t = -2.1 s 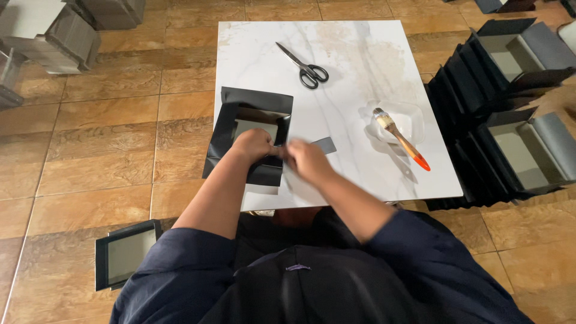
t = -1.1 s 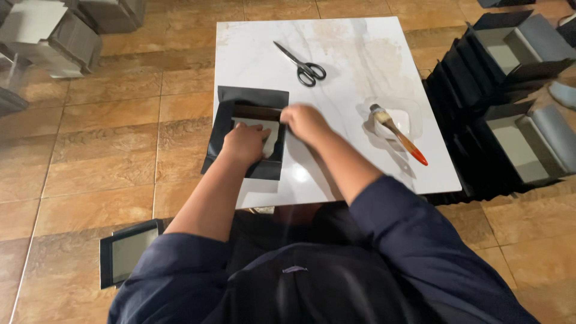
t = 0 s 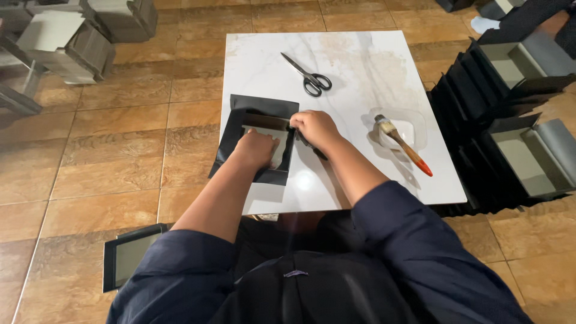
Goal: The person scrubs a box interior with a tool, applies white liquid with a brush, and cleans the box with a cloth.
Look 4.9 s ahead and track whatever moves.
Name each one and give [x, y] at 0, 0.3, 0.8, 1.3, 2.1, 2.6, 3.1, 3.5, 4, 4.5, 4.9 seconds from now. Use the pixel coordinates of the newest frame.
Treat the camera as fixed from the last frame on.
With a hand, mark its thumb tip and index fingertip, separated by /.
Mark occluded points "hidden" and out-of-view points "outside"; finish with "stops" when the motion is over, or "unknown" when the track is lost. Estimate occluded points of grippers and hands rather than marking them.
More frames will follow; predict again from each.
right hand: [294, 122]/[290, 124] [290, 172]/[285, 170] [289, 171]/[285, 173] [289, 160]/[291, 169] [290, 134]/[294, 140] [292, 166]/[288, 168] [291, 175]/[287, 173] [289, 140]/[291, 148] [298, 130]/[292, 134] [294, 122]/[290, 125] [293, 123]/[289, 127]

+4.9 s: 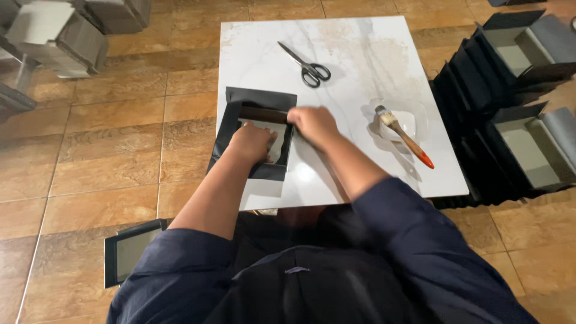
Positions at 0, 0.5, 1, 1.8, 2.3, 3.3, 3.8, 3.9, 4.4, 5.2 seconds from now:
black cardboard box with flaps: [256, 133] [256, 131] [259, 133] [259, 133] [253, 118] [282, 116] [285, 108] [283, 110] [285, 106] [286, 104]
crumpled stained cloth: hidden [318, 160] [308, 182] [326, 176] [326, 174] [298, 131] hidden hidden hidden hidden
left hand: [270, 160]/[270, 134] [281, 138]/[281, 129] [292, 168]/[293, 171] [214, 130]/[209, 122] [217, 116]/[209, 111] [268, 115]/[272, 103] [258, 105]/[274, 101] [252, 103]/[272, 98] [252, 104]/[272, 96] [267, 116]/[272, 92]
right hand: [291, 115]/[286, 119] [324, 141]/[322, 139] [337, 167]/[337, 167] [326, 179]/[330, 182] [332, 189]/[323, 179] [292, 142]/[288, 137] [281, 148]/[280, 150] [279, 155]/[281, 157] [292, 124]/[294, 130] [289, 136]/[292, 141]

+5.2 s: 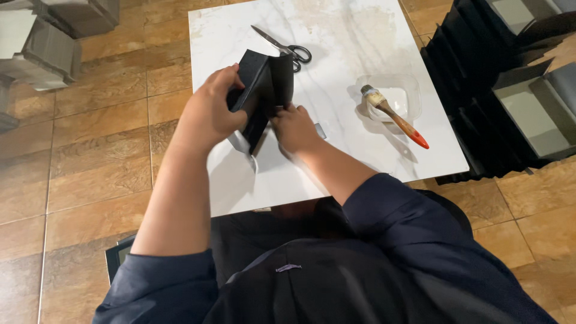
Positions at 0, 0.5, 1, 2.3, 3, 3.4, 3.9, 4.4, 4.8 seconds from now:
left hand: [240, 116]/[241, 89] [235, 119]/[257, 73] [234, 118]/[256, 74] [235, 117]/[255, 76] [237, 119]/[257, 77] [239, 117]/[257, 78] [235, 117]/[255, 79] stops
right hand: [272, 130]/[276, 134] [264, 150]/[255, 156] [269, 125]/[269, 127] [255, 154]/[258, 155] [256, 146]/[261, 152] [259, 128]/[263, 132] [277, 125]/[284, 127] [267, 134]/[273, 136] [257, 155]/[259, 154]

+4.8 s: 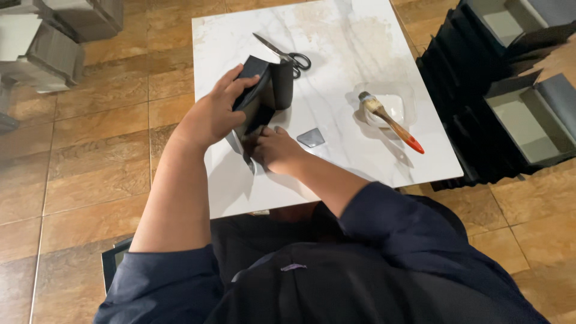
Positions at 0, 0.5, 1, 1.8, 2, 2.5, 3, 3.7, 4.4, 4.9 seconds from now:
crumpled stained cloth: hidden hidden [270, 135] [307, 134] [346, 115] stops
small gray scraper card: [311, 138] [311, 138] [311, 138] [311, 138] [303, 144] [272, 154] [268, 157] [262, 162] hidden hidden
right hand: [256, 157]/[258, 156] [267, 126]/[272, 131] [261, 152]/[265, 153] [309, 140]/[303, 123] [302, 166]/[301, 143] [269, 140]/[271, 133] [267, 128]/[273, 132] [258, 144]/[262, 142] [273, 106]/[278, 112] [269, 111]/[272, 114]

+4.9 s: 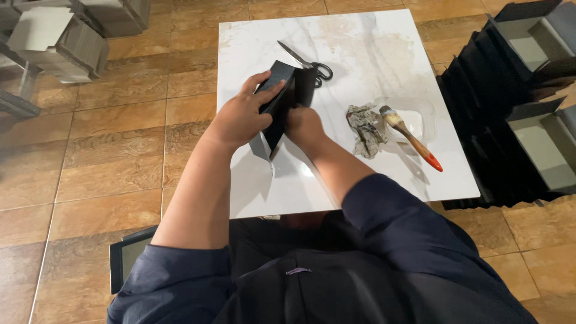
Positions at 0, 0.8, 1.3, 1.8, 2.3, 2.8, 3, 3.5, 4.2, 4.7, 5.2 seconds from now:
black cardboard box with flaps: [280, 108] [278, 108] [280, 106] [282, 110] [270, 131] [259, 140] [257, 139] [257, 142] [272, 124] [283, 107] [283, 103]
small gray scraper card: hidden [283, 161] [285, 162] [287, 163] hidden hidden hidden hidden hidden [287, 150] [286, 148]
left hand: [262, 121]/[283, 87] [262, 120]/[281, 87] [263, 120]/[282, 86] [262, 120]/[284, 85] [247, 155]/[268, 112] [239, 164]/[253, 126] [239, 167]/[252, 130] [240, 168]/[251, 131] [253, 146]/[274, 104] [261, 119]/[282, 84] [263, 116]/[281, 82]
right hand: [289, 119]/[291, 123] [280, 148]/[282, 143] [281, 123]/[285, 120] [287, 151]/[276, 144] [280, 142]/[280, 141] [265, 160]/[263, 157] [267, 160]/[268, 158] [261, 160]/[263, 164] [273, 160]/[275, 158] [278, 127]/[279, 131] [270, 135]/[276, 135]

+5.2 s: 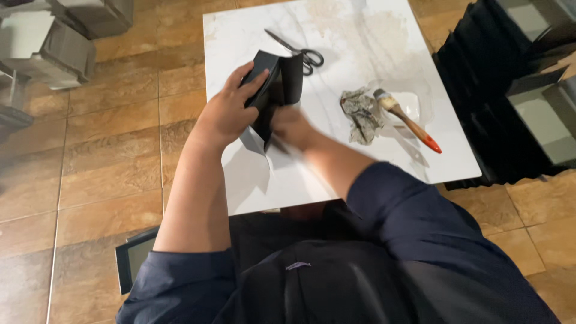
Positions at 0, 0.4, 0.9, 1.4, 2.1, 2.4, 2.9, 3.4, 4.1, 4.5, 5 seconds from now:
black cardboard box with flaps: [270, 100] [269, 104] [269, 102] [269, 103] [268, 105] [270, 105] [269, 104] [270, 105] [239, 121] [256, 143] [260, 120]
small gray scraper card: [279, 144] [278, 147] [277, 152] [276, 156] [274, 159] [273, 157] [279, 155] [293, 145] [314, 128] [312, 137] [309, 151]
left hand: [251, 115]/[267, 77] [250, 116]/[268, 80] [250, 114]/[267, 78] [249, 115]/[267, 78] [251, 113]/[267, 77] [250, 114]/[268, 78] [250, 113]/[268, 77] [250, 113]/[268, 76] [210, 143]/[194, 107] [220, 176]/[198, 157] [237, 180]/[211, 161]
right hand: [262, 132]/[269, 131] [273, 115]/[280, 114] [280, 114]/[288, 115] [279, 141]/[279, 141] [267, 144]/[271, 144] [270, 147]/[269, 144] [271, 133]/[276, 134] [275, 130]/[280, 132] [318, 133]/[315, 124] [290, 129]/[302, 136] [273, 75]/[262, 72]

